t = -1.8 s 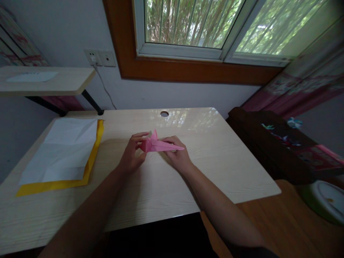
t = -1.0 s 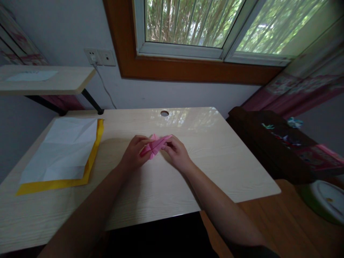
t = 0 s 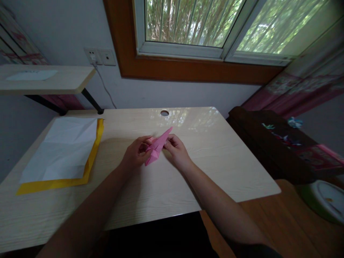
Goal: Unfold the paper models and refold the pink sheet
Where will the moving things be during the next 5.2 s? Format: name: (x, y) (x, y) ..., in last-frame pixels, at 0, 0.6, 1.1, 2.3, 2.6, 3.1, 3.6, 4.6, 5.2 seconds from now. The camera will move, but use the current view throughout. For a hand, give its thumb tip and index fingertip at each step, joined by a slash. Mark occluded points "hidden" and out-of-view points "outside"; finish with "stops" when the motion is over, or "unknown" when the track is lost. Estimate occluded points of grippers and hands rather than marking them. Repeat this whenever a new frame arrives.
left hand: (152, 151)/(151, 138) (148, 145)/(145, 137) (147, 146)/(152, 138) (151, 149)/(156, 138) (150, 148)/(156, 139) (149, 148)/(155, 140) (150, 149)/(155, 139) (147, 147)/(150, 143) (147, 146)/(150, 142)
right hand: (163, 142)/(164, 140) (158, 146)/(159, 145) (160, 144)/(161, 144) (159, 147)/(159, 146) (159, 146)/(160, 146) (160, 146)/(160, 146) (161, 146)/(161, 146) (161, 146)/(160, 146) (157, 149)/(156, 149)

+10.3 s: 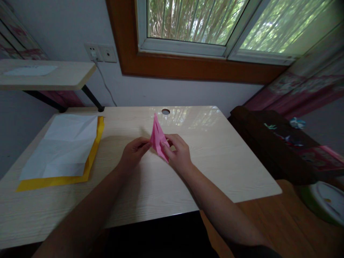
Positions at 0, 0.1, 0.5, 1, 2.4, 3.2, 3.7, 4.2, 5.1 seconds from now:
pink origami paper model: (159, 140) (158, 140) (157, 141) (158, 141) (151, 152) (153, 154) (157, 150) (154, 146) (152, 149)
left hand: (152, 145)/(152, 144) (152, 144)/(152, 144) (151, 144)/(151, 145) (152, 145)/(152, 144) (151, 144)/(148, 136) (141, 136)/(142, 137) (144, 137)/(142, 130) (142, 137)/(140, 136) (143, 140)/(140, 136)
right hand: (163, 144)/(162, 136) (163, 144)/(163, 133) (164, 145)/(160, 134) (166, 143)/(161, 136) (158, 148)/(156, 150) (158, 146)/(157, 149) (164, 142)/(162, 145) (164, 146)/(160, 143) (161, 150)/(156, 147)

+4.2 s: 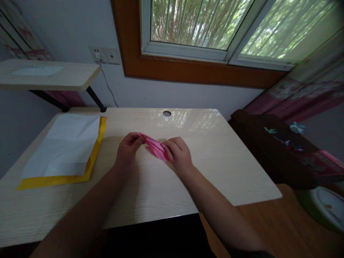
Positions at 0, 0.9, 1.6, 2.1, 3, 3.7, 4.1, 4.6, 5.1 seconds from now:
pink origami paper model: (155, 148) (154, 150) (162, 150) (165, 149) (166, 145) (153, 135) (155, 131) (156, 138) (157, 141)
left hand: (144, 139)/(142, 137) (144, 141)/(142, 137) (148, 143)/(145, 139) (151, 146)/(149, 142) (159, 153)/(156, 141) (146, 146)/(147, 138) (144, 146)/(151, 138) (144, 149)/(151, 137) (140, 142)/(146, 135)
right hand: (165, 147)/(161, 145) (162, 152)/(157, 148) (166, 142)/(166, 144) (171, 140)/(171, 140) (171, 137)/(171, 138) (170, 139)/(171, 137) (166, 147)/(170, 139) (162, 148)/(159, 144) (165, 148)/(164, 150)

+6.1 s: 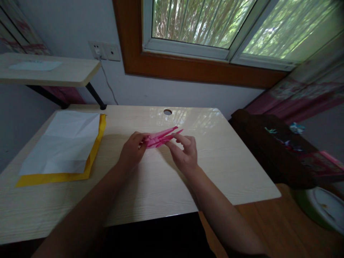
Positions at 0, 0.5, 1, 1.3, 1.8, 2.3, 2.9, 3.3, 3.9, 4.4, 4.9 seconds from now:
pink origami paper model: (159, 138) (160, 140) (159, 139) (159, 139) (161, 136) (160, 135) (150, 132) (148, 133) (156, 144) (160, 144) (163, 142)
left hand: (145, 142)/(150, 137) (151, 142)/(152, 138) (153, 145)/(154, 138) (152, 144)/(155, 141) (149, 140)/(148, 138) (150, 141)/(146, 132) (145, 137)/(143, 133) (144, 137)/(143, 133) (148, 140)/(149, 131) (150, 142)/(149, 133) (154, 148)/(156, 140)
right hand: (169, 146)/(164, 143) (165, 149)/(161, 142) (165, 148)/(160, 139) (163, 149)/(157, 140) (162, 150)/(155, 142) (161, 152)/(154, 146) (162, 151)/(153, 145) (179, 142)/(175, 139) (164, 147)/(166, 134) (168, 145)/(162, 145) (170, 145)/(161, 143)

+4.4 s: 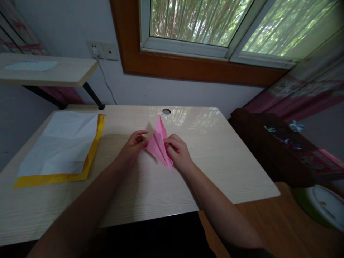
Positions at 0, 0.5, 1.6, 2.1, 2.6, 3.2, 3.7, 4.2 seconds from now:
pink origami paper model: (159, 143) (162, 141) (153, 141) (150, 144) (152, 145) (153, 147) (156, 146) (154, 140)
left hand: (149, 141)/(148, 133) (153, 148)/(155, 140) (140, 137)/(139, 134) (143, 136)/(142, 136) (145, 138)/(144, 138) (149, 142)/(146, 137) (155, 150)/(149, 138) (141, 136)/(139, 135)
right hand: (167, 144)/(161, 144) (168, 144)/(160, 143) (164, 146)/(161, 145) (160, 148)/(159, 152) (161, 145)/(163, 142) (163, 144)/(162, 146) (168, 146)/(167, 145) (170, 141)/(170, 142)

